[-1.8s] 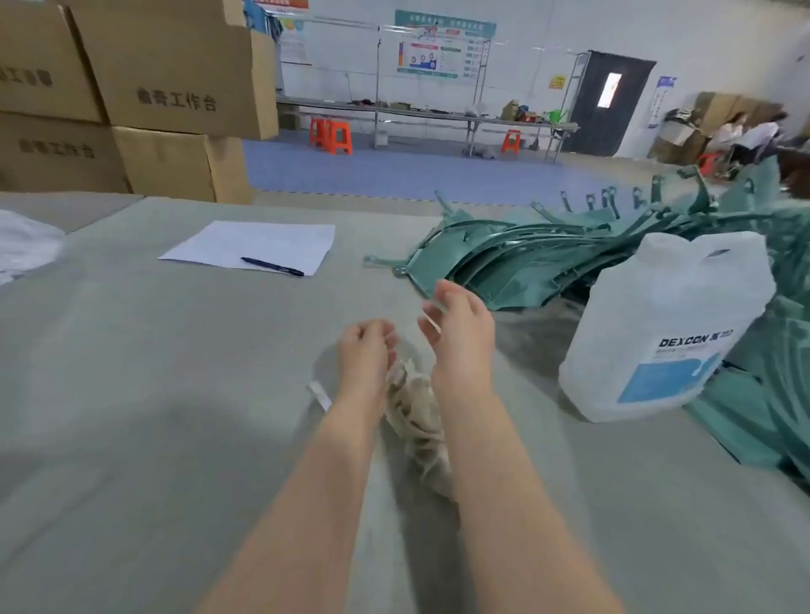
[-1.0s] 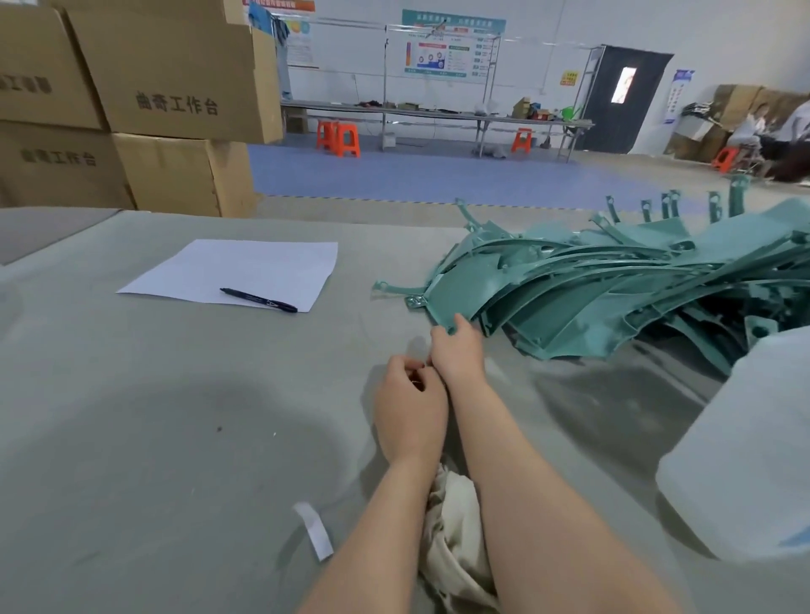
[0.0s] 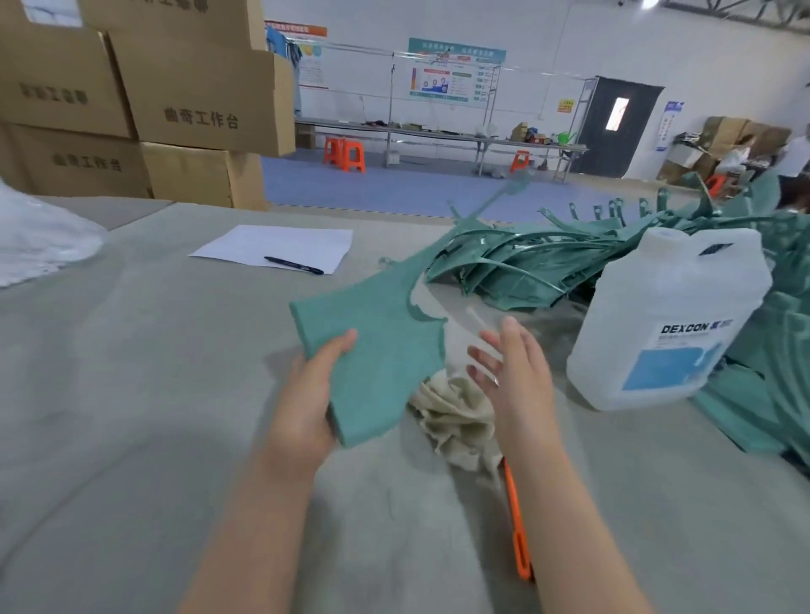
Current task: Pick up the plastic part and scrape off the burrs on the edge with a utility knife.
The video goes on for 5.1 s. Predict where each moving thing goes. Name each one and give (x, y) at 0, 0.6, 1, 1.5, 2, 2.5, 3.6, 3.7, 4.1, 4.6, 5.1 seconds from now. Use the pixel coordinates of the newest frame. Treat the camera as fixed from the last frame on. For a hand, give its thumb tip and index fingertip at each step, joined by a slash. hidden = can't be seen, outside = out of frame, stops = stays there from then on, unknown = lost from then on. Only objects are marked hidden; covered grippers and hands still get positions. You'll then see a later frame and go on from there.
green curved plastic part: (380, 335) (401, 374) (401, 354) (394, 351) (355, 359) (355, 360) (352, 371) (345, 372) (344, 370) (360, 368) (359, 371)
orange utility knife: (516, 519) (516, 519) (516, 519) (516, 519) (516, 519) (533, 429) (441, 407) (440, 411) (443, 426) (456, 421) (450, 424)
left hand: (357, 334)/(369, 329) (307, 329)/(374, 348) (371, 338)/(406, 356) (360, 351)/(374, 349) (379, 359)/(397, 369) (374, 365)/(384, 371) (359, 367)/(365, 363) (351, 370)/(354, 361) (346, 372)/(342, 364) (360, 374)/(368, 367) (357, 377)/(365, 373)
right hand: (504, 319)/(494, 317) (449, 363)/(442, 355) (428, 366)/(426, 378) (433, 368)/(417, 379) (511, 395)/(524, 394) (536, 382)/(545, 409) (424, 359)/(419, 365) (424, 359)/(419, 355) (428, 363)/(425, 337) (451, 356)/(433, 368) (450, 355)/(430, 366)

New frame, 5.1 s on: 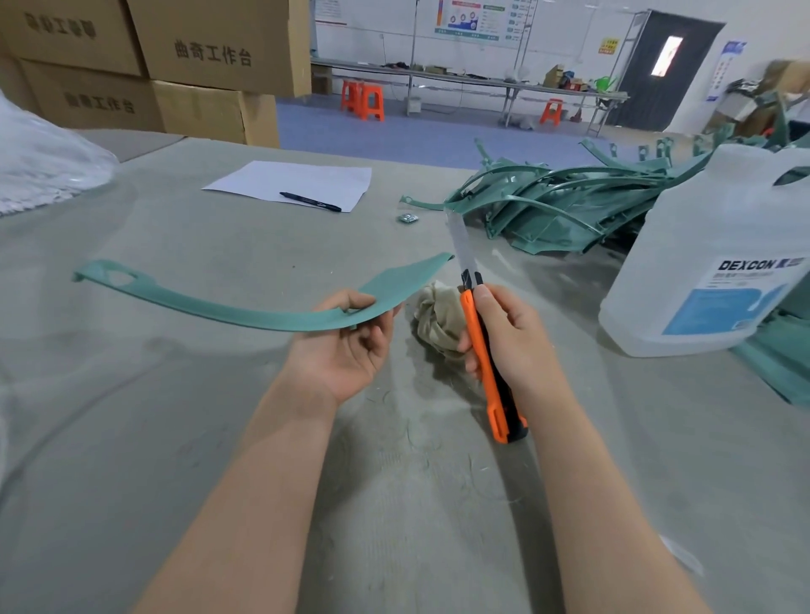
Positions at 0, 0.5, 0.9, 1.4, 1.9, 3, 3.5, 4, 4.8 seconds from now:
green curved plastic part: (380, 296) (381, 296) (381, 297) (380, 302) (369, 302) (366, 301) (361, 301) (359, 299) (352, 299)
orange utility knife: (483, 339) (482, 339) (480, 339) (469, 344) (435, 356) (472, 343) (474, 337) (455, 344) (455, 344)
left hand: (377, 305)/(387, 297) (378, 306)/(392, 294) (376, 306)/(386, 299) (377, 304)/(384, 301) (370, 302)/(376, 299) (371, 298)/(382, 289) (374, 300)/(382, 284) (369, 297)/(384, 280) (362, 297)/(374, 278)
right hand: (478, 285)/(456, 296) (476, 286)/(453, 295) (472, 286)/(452, 298) (459, 290)/(438, 306) (418, 308)/(398, 321) (462, 290)/(443, 304) (467, 284)/(447, 300) (441, 288)/(423, 305) (440, 290)/(422, 297)

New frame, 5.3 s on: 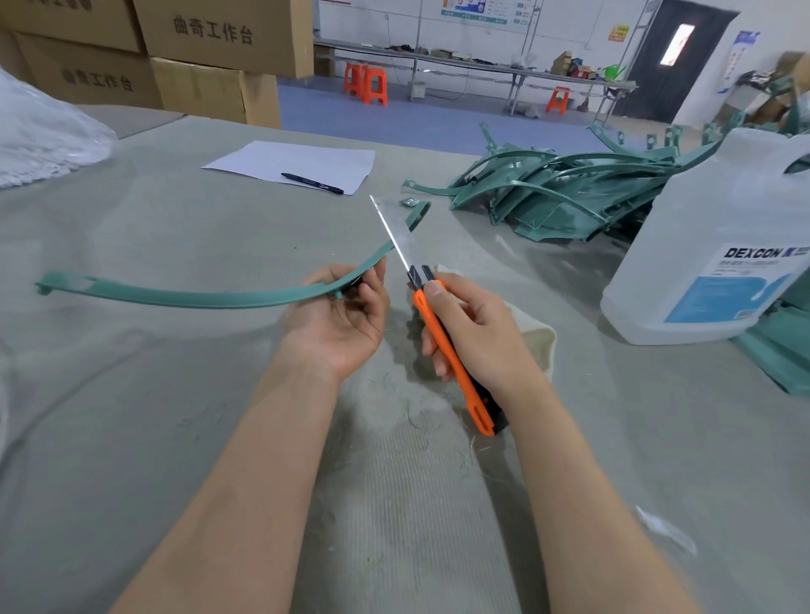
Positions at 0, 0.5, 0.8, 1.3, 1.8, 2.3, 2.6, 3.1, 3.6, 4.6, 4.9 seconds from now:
green curved plastic part: (351, 279) (345, 278) (340, 279) (336, 276) (333, 272) (350, 277) stops
orange utility knife: (439, 328) (412, 335) (404, 340) (401, 340) (375, 357) (443, 325) (427, 330) (419, 330) (414, 329) (417, 330) (384, 341)
left hand: (362, 272)/(376, 255) (359, 270)/(363, 261) (351, 268)/(351, 263) (346, 267)/(344, 270) (342, 260)/(361, 263) (363, 271)/(373, 258) (364, 270)/(373, 262) (364, 269)/(371, 266) (360, 268)/(367, 265) (359, 264)/(368, 262) (345, 265)/(366, 261)
right hand: (424, 282)/(406, 289) (400, 292)/(377, 299) (388, 297)/(365, 304) (387, 299)/(364, 306) (359, 318)/(342, 337) (427, 276)/(409, 289) (412, 285)/(394, 297) (407, 286)/(387, 294) (399, 284)/(378, 291) (407, 284)/(381, 290) (373, 301)/(350, 309)

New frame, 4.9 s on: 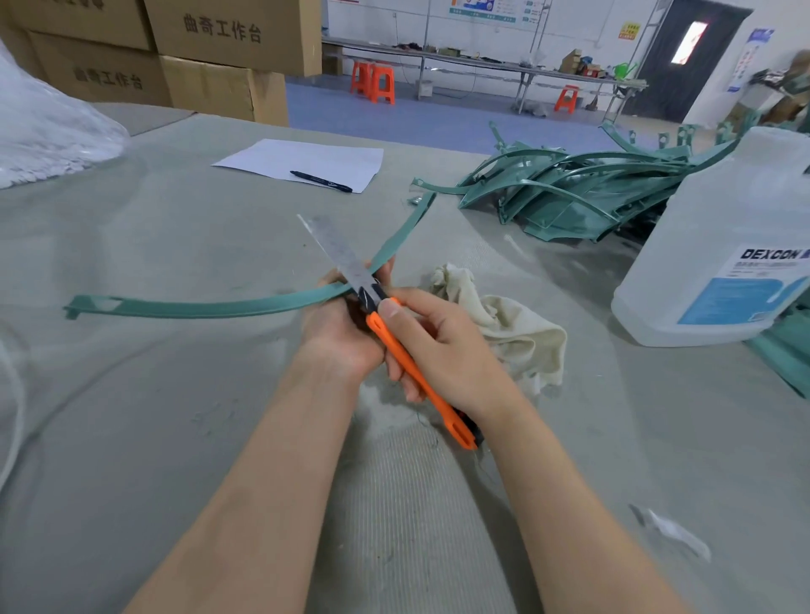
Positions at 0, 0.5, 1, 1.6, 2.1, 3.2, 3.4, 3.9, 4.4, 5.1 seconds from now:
green curved plastic part: (361, 275) (364, 271) (361, 271) (355, 271) (349, 262) (328, 251) (331, 253) (340, 251) stops
orange utility knife: (395, 339) (432, 324) (427, 325) (411, 335) (382, 349) (373, 360) (369, 367) (434, 341) (391, 351) (397, 346)
left hand: (356, 263)/(377, 260) (377, 263)/(380, 256) (377, 262)/(376, 264) (363, 261)/(364, 262) (344, 251)/(367, 254) (325, 235)/(340, 242) (331, 238)/(339, 245) (346, 242)/(354, 244) (344, 249)/(368, 257) (340, 247)/(359, 260)
right hand: (384, 299)/(362, 307) (421, 277)/(401, 284) (416, 283)/(392, 292) (396, 291)/(377, 303) (369, 310)/(344, 317) (359, 317)/(341, 346) (350, 331)/(340, 363) (418, 288)/(401, 314) (378, 307)/(372, 338) (389, 300)/(386, 337)

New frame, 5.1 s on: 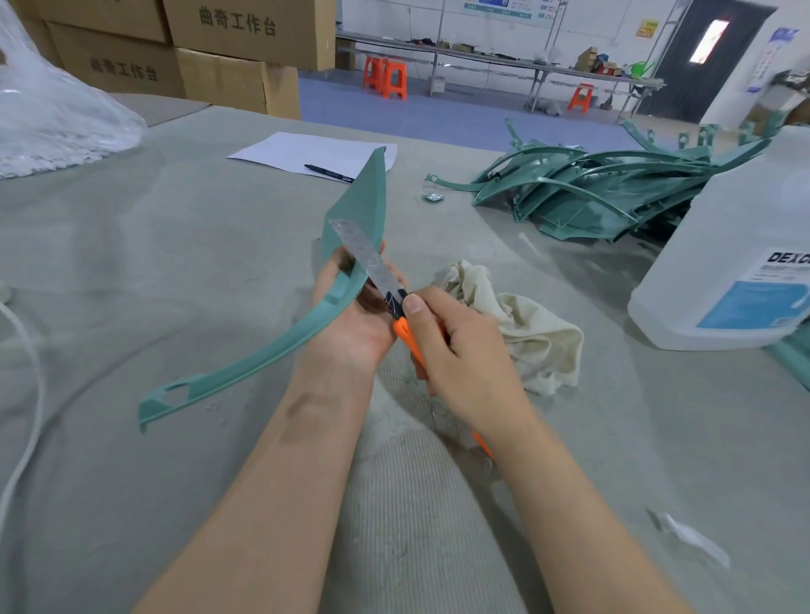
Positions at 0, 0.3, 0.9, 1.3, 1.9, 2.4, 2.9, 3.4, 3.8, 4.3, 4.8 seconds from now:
green curved plastic part: (359, 243) (352, 244) (347, 242) (343, 242) (325, 240) (317, 249) (353, 248) (406, 244) (320, 247) (290, 248) (312, 249)
orange utility knife: (413, 341) (401, 344) (394, 341) (388, 343) (369, 356) (333, 402) (474, 345) (471, 367) (488, 347) (372, 447) (473, 364)
left hand: (356, 240)/(374, 253) (347, 237)/(377, 249) (343, 236)/(364, 245) (339, 237)/(355, 240) (326, 234)/(336, 240) (328, 241)/(334, 243) (375, 234)/(373, 241) (425, 233)/(454, 234) (341, 235)/(347, 232) (307, 231)/(317, 231) (329, 243)/(335, 243)
right hand: (405, 294)/(402, 331) (392, 304)/(381, 327) (390, 310)/(380, 333) (386, 313)/(384, 347) (366, 326)/(354, 338) (331, 369)/(320, 400) (442, 302)/(443, 309) (437, 329)/(433, 300) (462, 306)/(455, 287) (319, 474)/(326, 486) (445, 284)/(442, 308)

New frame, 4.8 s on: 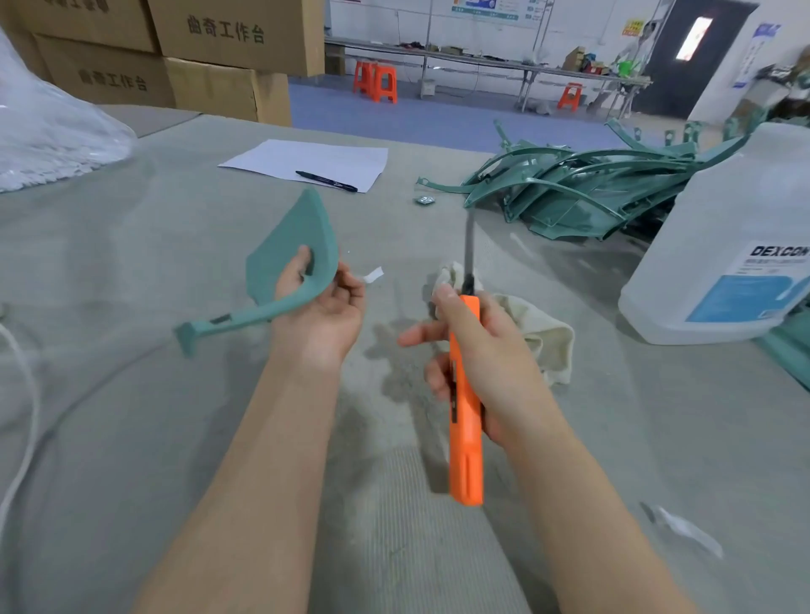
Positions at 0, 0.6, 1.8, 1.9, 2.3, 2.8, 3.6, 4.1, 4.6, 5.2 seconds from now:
green curved plastic part: (304, 256) (395, 256) (390, 264) (384, 264) (371, 258) (372, 263) (344, 256) (317, 253) (302, 262) (421, 256)
orange utility knife: (466, 365) (528, 294) (456, 303) (446, 306) (453, 296) (446, 307) (395, 335) (374, 351) (310, 446) (538, 322)
left hand: (321, 249)/(327, 249) (410, 256)/(419, 258) (393, 263)/(388, 267) (390, 264)/(388, 268) (375, 255)/(371, 260) (378, 258)/(379, 262) (349, 247)/(363, 264) (326, 242)/(333, 252) (317, 249)/(320, 253) (426, 273)/(438, 268)
right hand: (435, 286)/(434, 310) (505, 247)/(506, 294) (429, 274)/(436, 307) (419, 279)/(425, 309) (424, 271)/(428, 308) (419, 282)/(429, 320) (360, 319)/(353, 314) (335, 337)/(346, 358) (273, 453)/(283, 470) (513, 270)/(516, 291)

